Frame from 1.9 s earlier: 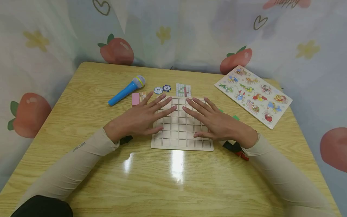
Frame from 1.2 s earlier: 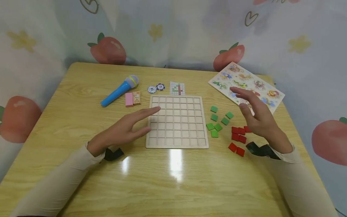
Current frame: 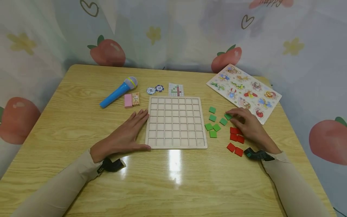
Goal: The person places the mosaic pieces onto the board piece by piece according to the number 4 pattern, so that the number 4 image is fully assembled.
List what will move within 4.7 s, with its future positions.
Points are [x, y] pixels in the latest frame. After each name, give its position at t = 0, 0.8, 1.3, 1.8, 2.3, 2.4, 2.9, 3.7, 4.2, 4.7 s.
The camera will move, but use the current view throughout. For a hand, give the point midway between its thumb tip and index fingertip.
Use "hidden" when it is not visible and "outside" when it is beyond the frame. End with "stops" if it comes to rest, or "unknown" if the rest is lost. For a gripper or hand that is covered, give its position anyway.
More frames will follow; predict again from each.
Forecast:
green square mosaic tile: [228, 117] [230, 117] [226, 115] [208, 109] [188, 103] [186, 101] [182, 101] stops
right hand: [231, 117] [232, 117] [227, 117] [209, 110] [189, 104] [187, 103] [182, 101] [210, 98] [214, 108] [215, 110]

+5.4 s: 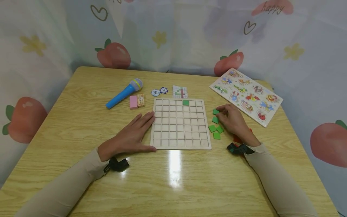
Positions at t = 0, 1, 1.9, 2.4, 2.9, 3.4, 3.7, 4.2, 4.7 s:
green square mosaic tile: [216, 112] [201, 111] [181, 108] stops
right hand: [218, 112] [202, 111] [181, 109] [180, 109] [182, 109] [216, 119] [218, 127] [216, 128] [214, 129]

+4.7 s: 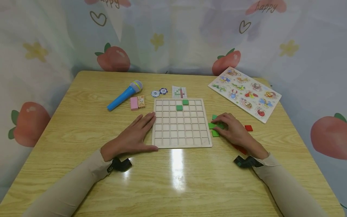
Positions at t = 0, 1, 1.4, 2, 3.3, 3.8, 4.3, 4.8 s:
lime green square mosaic tile: [212, 126] [210, 120] [202, 116] [185, 112] [172, 113] stops
right hand: [215, 126] [214, 122] [206, 117] [188, 112] [175, 115] [220, 115] [226, 126] [224, 127]

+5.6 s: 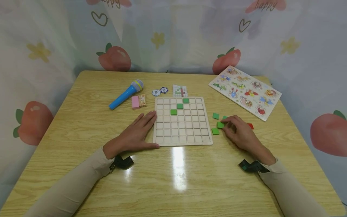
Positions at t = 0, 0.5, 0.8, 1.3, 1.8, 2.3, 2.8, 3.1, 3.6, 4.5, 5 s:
lime green square mosaic tile: [221, 125] [218, 124] [209, 120] [186, 119] [172, 119] [166, 118] stops
right hand: [224, 126] [222, 125] [212, 122] [189, 120] [174, 119] [168, 120] [168, 121] [184, 115] [222, 114] [220, 116] [219, 116]

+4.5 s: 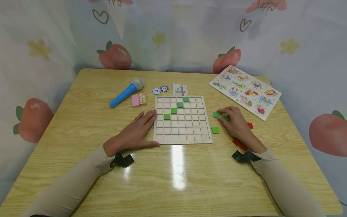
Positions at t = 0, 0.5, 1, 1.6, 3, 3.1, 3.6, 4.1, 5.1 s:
green square mosaic tile: [216, 115] [215, 115] [213, 115] [200, 117] [166, 123] stops
right hand: [220, 115] [219, 115] [217, 116] [202, 118] [168, 126] [168, 126] [181, 119] [231, 111] [226, 118]

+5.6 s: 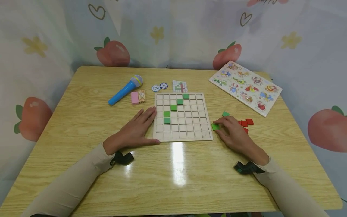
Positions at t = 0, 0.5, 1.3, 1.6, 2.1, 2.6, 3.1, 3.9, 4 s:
lime green square mosaic tile: [215, 127] [212, 126] [178, 119] [174, 120] stops
right hand: [217, 128] [213, 127] [178, 122] [174, 123] [176, 124] [210, 115] [227, 110] [228, 115] [228, 115]

